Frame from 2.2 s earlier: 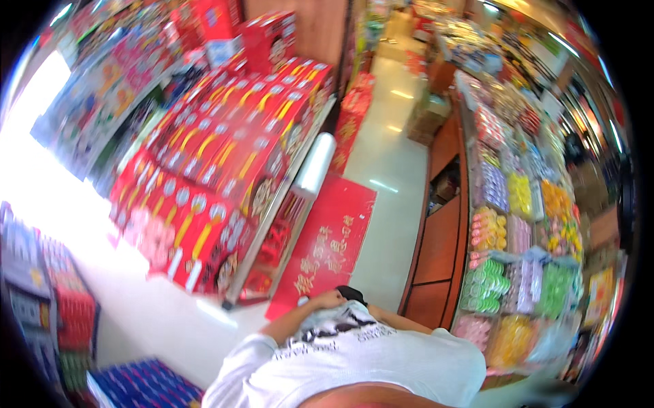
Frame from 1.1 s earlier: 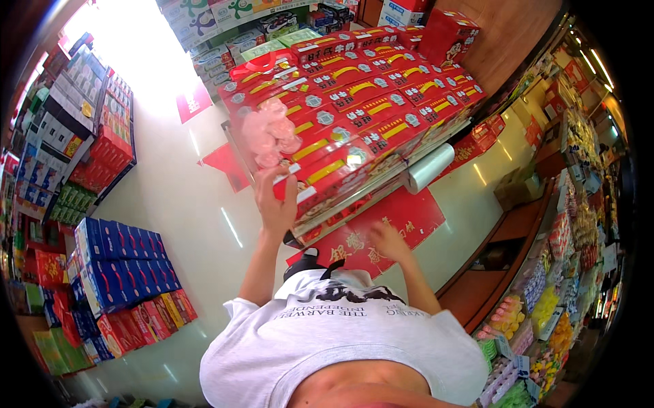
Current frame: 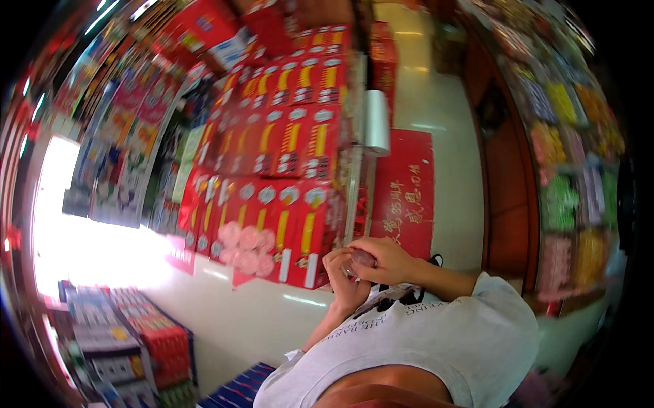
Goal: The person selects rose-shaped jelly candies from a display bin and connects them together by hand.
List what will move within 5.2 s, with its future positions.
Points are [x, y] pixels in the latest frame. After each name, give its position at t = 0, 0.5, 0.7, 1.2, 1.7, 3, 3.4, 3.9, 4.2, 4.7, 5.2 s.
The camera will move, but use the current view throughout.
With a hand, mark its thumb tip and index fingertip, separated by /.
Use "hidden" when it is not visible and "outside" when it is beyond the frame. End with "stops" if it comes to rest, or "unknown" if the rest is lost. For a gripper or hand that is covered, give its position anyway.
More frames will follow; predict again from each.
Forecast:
pink rose-shaped jelly cup: [359, 261] [472, 231] [506, 241] [525, 250] [545, 217] [543, 239] [543, 242] hidden hidden hidden hidden
left hand: [366, 264]/[349, 255] [469, 240]/[477, 223] [502, 249]/[510, 232] [519, 254]/[530, 245] [545, 222]/[548, 215] [546, 244]/[542, 238] [547, 242]/[539, 238] [540, 244]/[537, 241] [540, 242]/[538, 239] [537, 257]/[535, 254] [535, 238]/[534, 237]
right hand: [356, 269]/[350, 248] [475, 235]/[475, 224] [510, 243]/[510, 238] [527, 248]/[528, 250] [546, 240]/[543, 244] [538, 260]/[543, 264] [546, 246]/[545, 246] [540, 259]/[540, 262] [532, 269]/[536, 269] [529, 266]/[532, 268] [534, 261]/[538, 266]

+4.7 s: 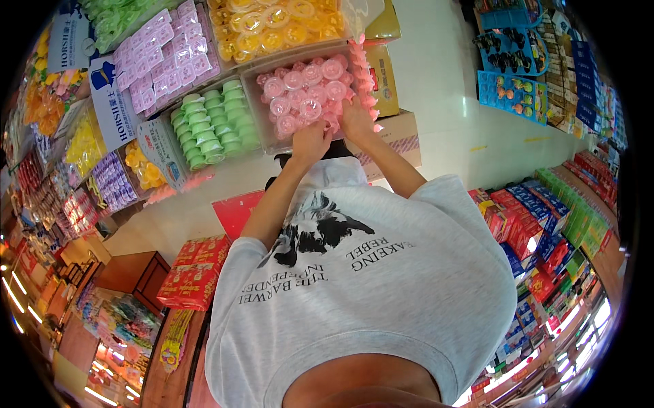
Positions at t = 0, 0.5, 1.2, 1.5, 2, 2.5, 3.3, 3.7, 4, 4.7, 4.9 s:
pink rose-shaped jelly cup: hidden hidden hidden hidden [457, 173] [457, 173] [449, 147] [443, 140] [436, 168] [420, 283] [417, 287]
left hand: [332, 130]/[327, 128] [308, 159]/[305, 154] [374, 247]/[378, 243] [372, 233]/[375, 228] [363, 209]/[364, 205] [407, 190]/[400, 190] [409, 147]/[409, 126] [414, 132]/[419, 113] [411, 151]/[420, 138] [410, 265]/[416, 261] [409, 269]/[412, 266]
right hand: [343, 118]/[346, 107] [339, 129]/[344, 107] [385, 251]/[388, 249] [379, 232]/[382, 228] [375, 211]/[374, 208] [412, 195]/[413, 194] [408, 156]/[428, 146] [417, 136]/[430, 135] [407, 168]/[416, 164] [407, 257]/[409, 261] [406, 262]/[407, 267]

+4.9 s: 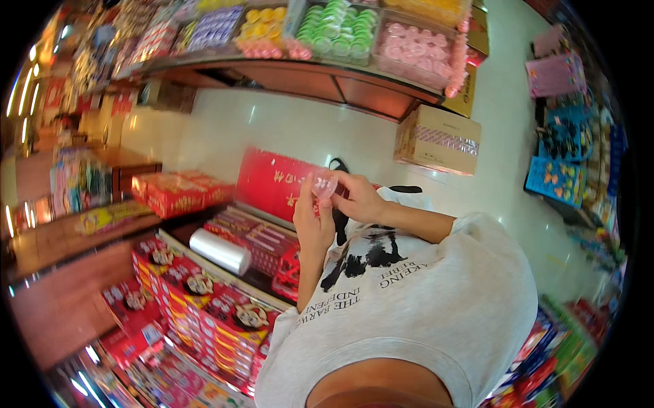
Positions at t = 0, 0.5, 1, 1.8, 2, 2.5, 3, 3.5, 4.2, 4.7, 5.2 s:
pink rose-shaped jelly cup: [324, 185] [284, 103] [327, 66] [383, 58] [380, 54] [379, 54] [381, 63] [392, 63] [402, 54] stops
left hand: [328, 196]/[309, 176] [285, 122]/[281, 105] [321, 89]/[326, 83] [370, 84]/[363, 81] [369, 81]/[361, 80] [370, 82]/[361, 83] [372, 92]/[363, 89] [380, 93]/[373, 90] [389, 84]/[380, 81] stops
right hand: [327, 197]/[321, 178] [298, 120]/[296, 112] [334, 96]/[335, 96] [416, 114]/[415, 101] [416, 115]/[414, 101] [415, 113]/[416, 97] [416, 110]/[416, 101] [415, 102]/[417, 100] [429, 109]/[431, 103] [423, 106]/[427, 106] [420, 109]/[429, 102]

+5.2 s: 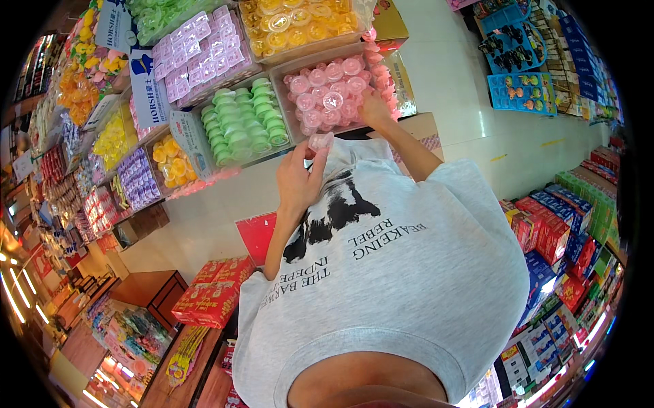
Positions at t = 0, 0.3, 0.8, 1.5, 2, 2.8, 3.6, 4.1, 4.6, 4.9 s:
pink rose-shaped jelly cup: [320, 142] [321, 143] [322, 144] [326, 141] [338, 128] [449, 306] hidden hidden hidden hidden
left hand: [324, 153]/[315, 147] [325, 154]/[316, 146] [326, 155]/[316, 146] [328, 150]/[321, 146] [330, 123]/[334, 136] [448, 308]/[449, 302] [462, 277]/[460, 271] [447, 207]/[443, 207] [396, 175]/[394, 176] [378, 159]/[382, 165]
right hand: [360, 108]/[366, 94] [359, 108]/[366, 98] [362, 109]/[367, 99] [366, 113]/[370, 94] [348, 120]/[346, 118] [442, 315]/[439, 315] [464, 303]/[464, 306] [462, 233]/[462, 233] [409, 194]/[412, 190] [380, 172]/[382, 166]

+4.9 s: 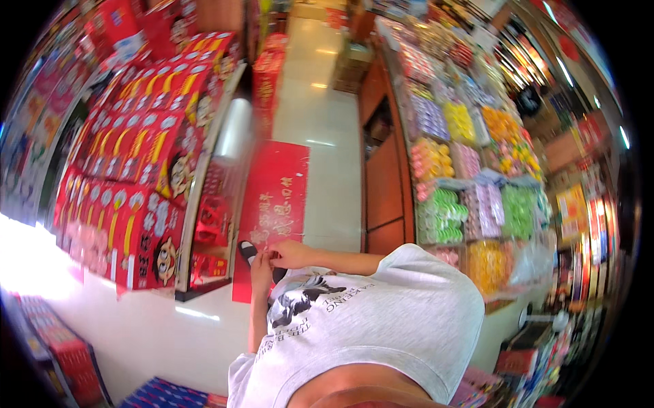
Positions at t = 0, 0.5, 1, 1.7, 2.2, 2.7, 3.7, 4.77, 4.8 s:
pink rose-shaped jelly cup: hidden [94, 268] [94, 268] [101, 270] [120, 261] [219, 250] [430, 227] [431, 250] [431, 249]
left hand: [265, 254]/[271, 254] [187, 278]/[183, 270] [127, 272]/[129, 268] [117, 271]/[105, 274] [129, 262]/[109, 263] [226, 253]/[206, 246] [422, 231]/[422, 225] [427, 250]/[424, 249] [427, 251]/[425, 250]
right hand: [272, 264]/[271, 257] [189, 274]/[185, 268] [136, 273]/[132, 267] [118, 273]/[110, 263] [138, 277]/[125, 247] [215, 262]/[220, 240] [416, 226]/[426, 225] [424, 256]/[424, 261] [424, 256]/[424, 261]

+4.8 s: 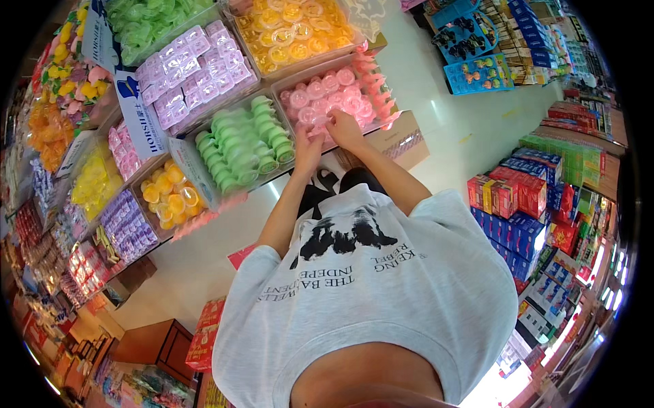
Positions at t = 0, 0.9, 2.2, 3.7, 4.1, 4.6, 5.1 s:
pink rose-shaped jelly cup: hidden hidden hidden [356, 328] [356, 328] [341, 311] [374, 218]
left hand: [323, 132]/[313, 123] [321, 137]/[308, 129] [362, 294]/[360, 287] [387, 283]/[385, 322] [359, 264]/[340, 325] [352, 303]/[346, 334] [381, 227]/[372, 234]
right hand: [325, 124]/[329, 116] [330, 137]/[326, 127] [362, 288]/[359, 289] [394, 283]/[369, 311] [371, 263]/[342, 296] [359, 289]/[340, 313] [389, 209]/[375, 204]

